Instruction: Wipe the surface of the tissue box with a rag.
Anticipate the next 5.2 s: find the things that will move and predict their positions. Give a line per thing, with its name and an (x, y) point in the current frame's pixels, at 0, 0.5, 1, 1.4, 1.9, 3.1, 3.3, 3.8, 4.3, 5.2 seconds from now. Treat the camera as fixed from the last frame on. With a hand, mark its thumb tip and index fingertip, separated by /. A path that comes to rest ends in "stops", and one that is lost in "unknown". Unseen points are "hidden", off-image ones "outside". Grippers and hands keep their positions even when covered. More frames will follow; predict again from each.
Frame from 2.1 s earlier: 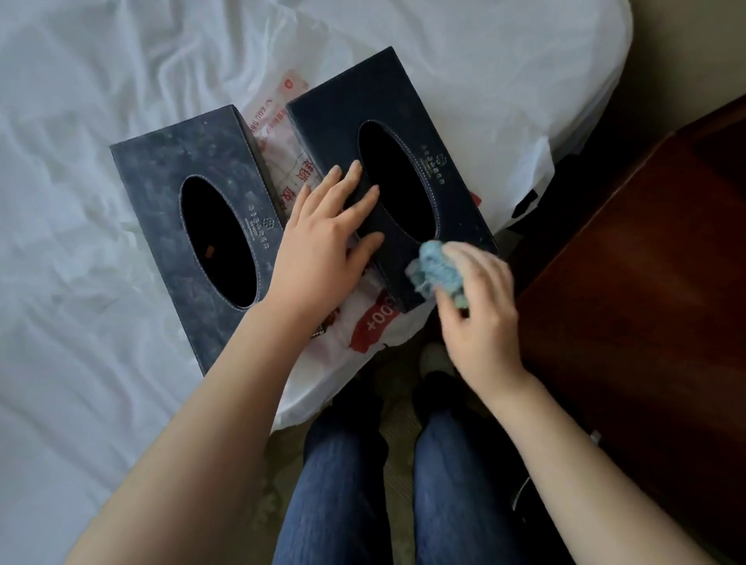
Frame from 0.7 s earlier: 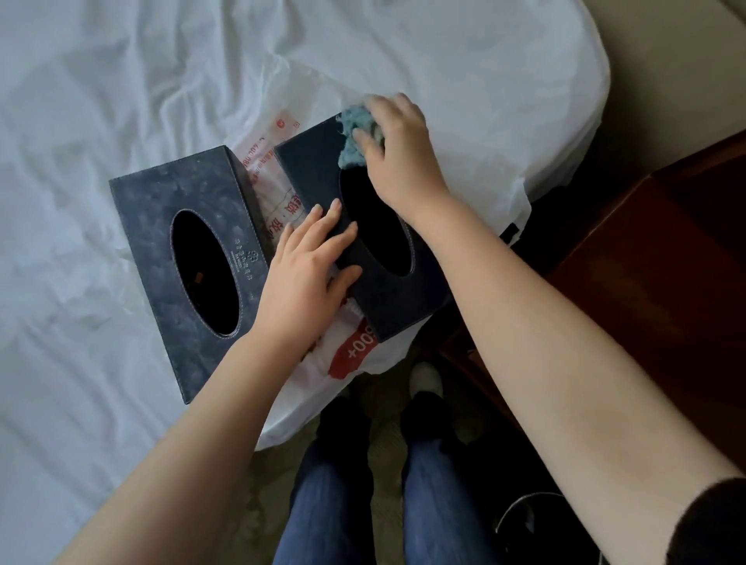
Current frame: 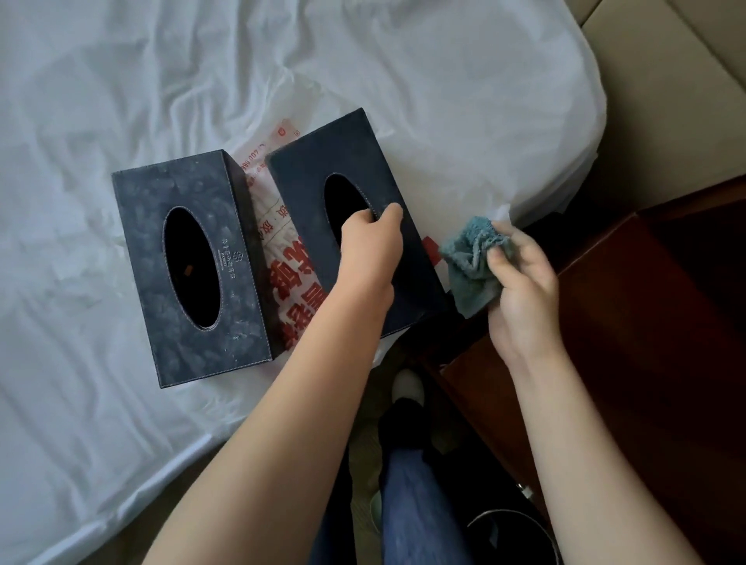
dark blue leather tissue box: (353, 218) (326, 222) (333, 221) (343, 228) (351, 243) (351, 197) (371, 161) (335, 214) (336, 218) (327, 201)
blue-green rag: (474, 263) (352, 282) (296, 125) (327, 302) (361, 141) (438, 213) (461, 169) (425, 262) (278, 212) (317, 259)
left hand: (394, 207)/(387, 222) (298, 229)/(322, 222) (299, 227)/(317, 221) (310, 237)/(327, 229) (325, 241)/(343, 227) (320, 220)/(341, 198) (322, 227)/(345, 212) (266, 190)/(329, 208) (298, 224)/(333, 237) (268, 174)/(319, 214)
right hand: (487, 252)/(488, 226) (355, 294)/(347, 255) (287, 149)/(285, 108) (338, 317)/(301, 281) (359, 153)/(360, 125) (440, 193)/(439, 160) (470, 136)/(466, 95) (414, 253)/(401, 213) (307, 235)/(252, 189) (323, 288)/(298, 248)

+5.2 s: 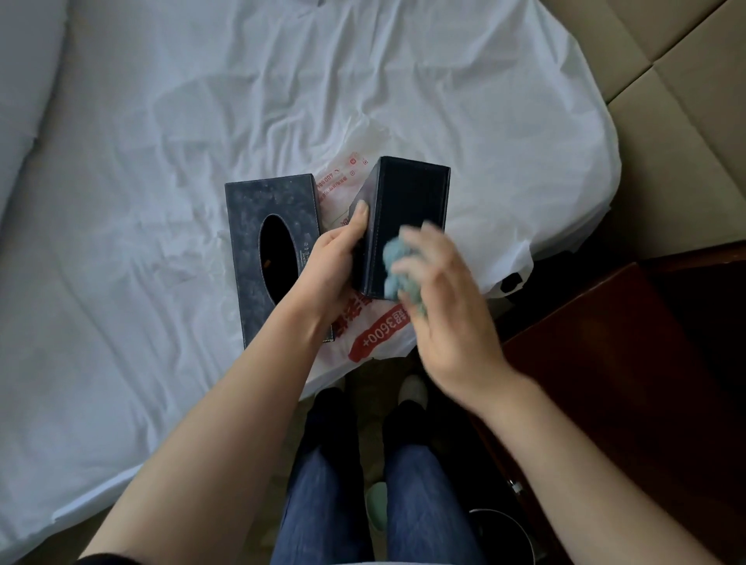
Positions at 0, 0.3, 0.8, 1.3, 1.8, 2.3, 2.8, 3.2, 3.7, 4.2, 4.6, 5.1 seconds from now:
dark blue leather tissue box: (402, 228) (406, 257) (397, 232) (385, 276) (390, 277) (391, 279) (384, 277) (380, 280) (384, 280) (390, 282) (403, 198) (390, 202)
blue-green rag: (403, 270) (417, 202) (427, 255) (388, 354) (388, 222) (408, 315) (379, 339) (368, 262) (364, 224) (429, 203) (461, 211) (399, 271)
left hand: (369, 206)/(398, 237) (385, 224)/(413, 257) (380, 225)/(389, 244) (362, 280)/(372, 273) (368, 283)/(381, 271) (371, 287)/(382, 274) (355, 283)/(361, 266) (354, 282)/(353, 258) (357, 280)/(355, 253) (355, 233)/(377, 266) (371, 158)/(401, 178) (355, 207)/(396, 211)
right hand: (402, 290)/(394, 261) (416, 220)/(411, 190) (422, 260)/(413, 236) (396, 370)/(377, 347) (417, 239)/(389, 214) (432, 328)/(405, 307) (406, 345)/(377, 328) (395, 284)/(367, 256) (385, 247)/(362, 215) (430, 208)/(433, 178) (456, 231)/(465, 187) (431, 276)/(397, 259)

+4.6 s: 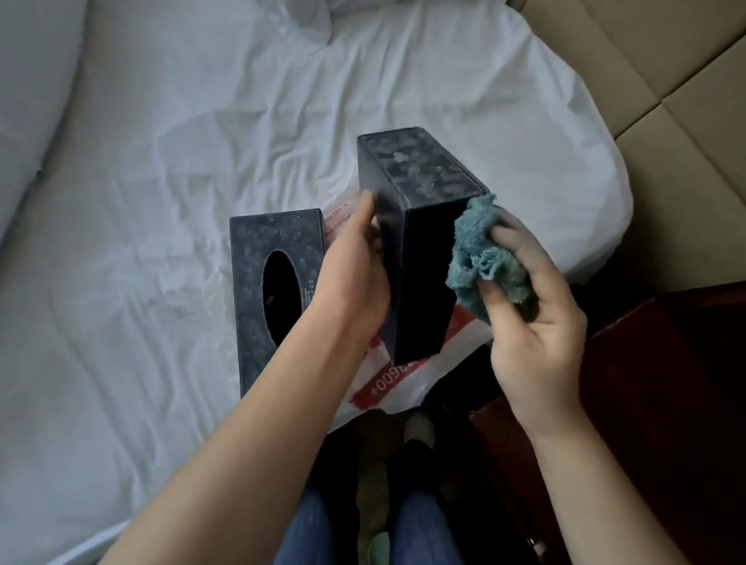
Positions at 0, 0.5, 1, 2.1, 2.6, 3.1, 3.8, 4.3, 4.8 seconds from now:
dark blue leather tissue box: (417, 239) (402, 242) (394, 242) hidden hidden (351, 296) (343, 310) stops
blue-green rag: (484, 256) (415, 319) (376, 256) (485, 313) (368, 318) (351, 322) (356, 316) (431, 283) (309, 265)
left hand: (382, 196)/(415, 218) (365, 247)/(409, 251) (369, 246)/(391, 258) unknown
right hand: (478, 277)/(489, 231) (450, 325)/(413, 307) (414, 271)/(370, 249) (485, 321)/(489, 285) (387, 344)/(361, 322) (375, 350)/(352, 317) (370, 349)/(352, 310) (439, 305)/(431, 271) (347, 294)/(316, 259)

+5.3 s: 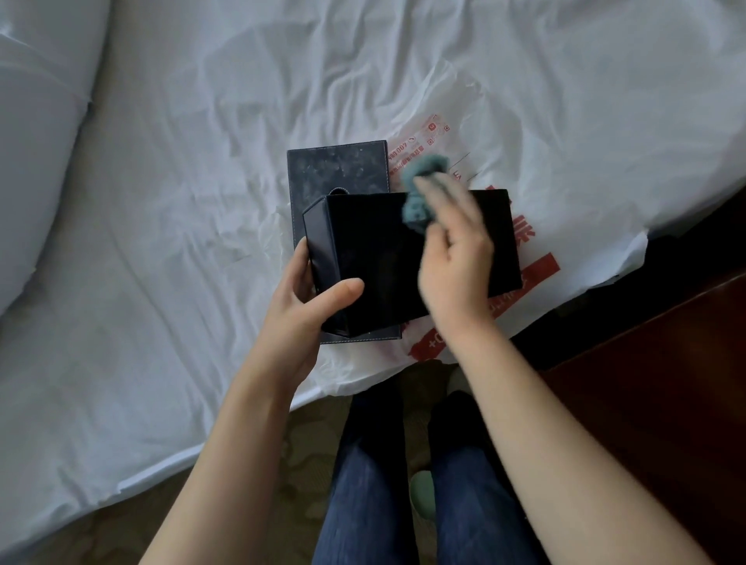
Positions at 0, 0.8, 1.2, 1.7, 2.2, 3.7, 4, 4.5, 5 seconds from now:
dark blue leather tissue box: (410, 259) (413, 258) (525, 284) (685, 342) outside (712, 346) stops
blue-green rag: (423, 190) (498, 310) (666, 381) outside outside outside (732, 361) (722, 412) (636, 292)
left hand: (363, 288)/(341, 241) (367, 265)/(332, 225) (551, 383)/(589, 269) (742, 447)/outside outside (694, 355)/(733, 312) (726, 366)/(732, 320) (721, 385)/outside (654, 310)/(630, 275)
right hand: (444, 227)/(423, 182) (522, 322)/(492, 315) (664, 207)/(585, 244) outside outside outside outside (720, 445)/(734, 406) (622, 331)/(638, 298)

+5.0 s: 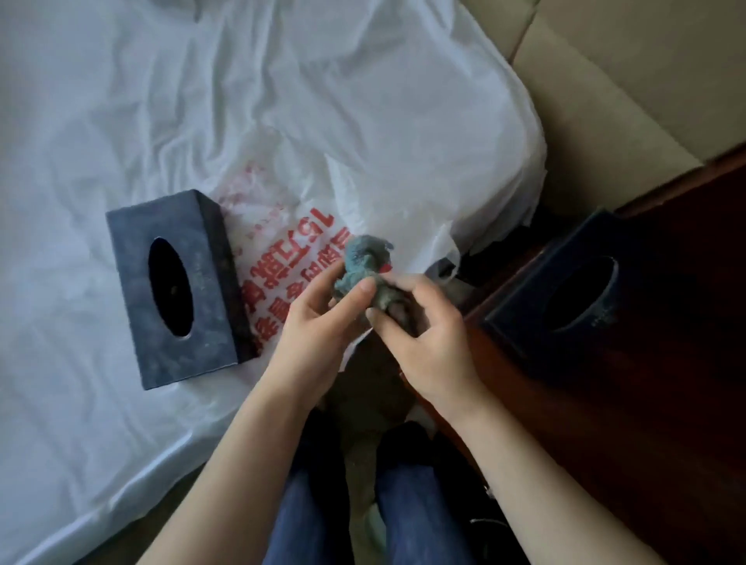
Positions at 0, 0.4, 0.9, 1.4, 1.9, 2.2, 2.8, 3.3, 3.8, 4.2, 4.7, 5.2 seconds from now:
dark blue leather tissue box: (177, 288) (191, 283) (210, 282) (181, 286) stops
blue-green rag: (371, 275) (48, 309) (179, 210) (114, 203) (148, 314) (143, 198) (148, 364) (202, 282) (168, 370) (171, 356) (185, 217) (173, 203)
left hand: (374, 287)/(374, 262) (72, 299)/(36, 297) (178, 233)/(179, 218) (103, 226)/(106, 210) (135, 325)/(154, 320) (127, 207)/(145, 202) (145, 379)/(153, 369) (124, 324)/(116, 306) (148, 332)/(149, 320) (148, 334)/(148, 321) (148, 332)/(155, 318) (152, 331)/(152, 307)
right hand: (370, 311)/(375, 280) (196, 297)/(200, 252) (210, 296)/(221, 244) (179, 290)/(174, 216) (168, 280)/(177, 211) (175, 279)/(181, 213) (152, 270)/(167, 220) (229, 304)/(197, 272) (192, 387)/(175, 369) (190, 377)/(171, 357) (214, 228)/(184, 203) (192, 210)/(173, 184)

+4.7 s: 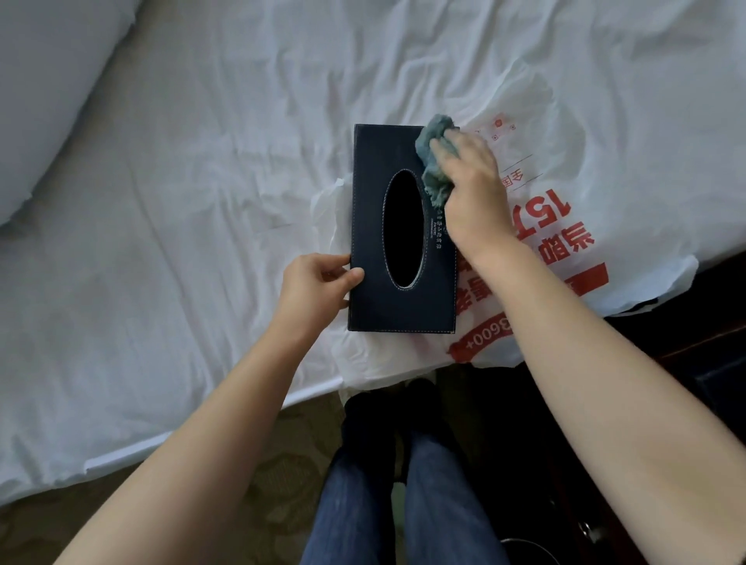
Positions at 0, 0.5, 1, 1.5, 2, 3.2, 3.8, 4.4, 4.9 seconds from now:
dark blue leather tissue box: (403, 228) (403, 228) (403, 228) (412, 224) (479, 165) (500, 219) (511, 203) (518, 204) (510, 192)
blue-green rag: (437, 157) (430, 137) (401, 172) (530, 247) (602, 235) (553, 115) (497, 232) (478, 305) (594, 245)
left hand: (358, 269)/(359, 254) (362, 269)/(360, 241) (365, 268)/(361, 239) (459, 215)/(433, 196) (524, 189)/(519, 147) (481, 214)/(501, 201) (477, 220)/(495, 211) (484, 216)/(500, 206) (560, 231)/(519, 150)
right hand: (467, 182)/(442, 141) (453, 153)/(440, 115) (433, 197)/(402, 167) (540, 270)/(532, 224) (603, 258)/(614, 210) (591, 143)/(553, 107) (544, 253)/(499, 219) (518, 313)/(469, 296) (613, 285)/(608, 231)

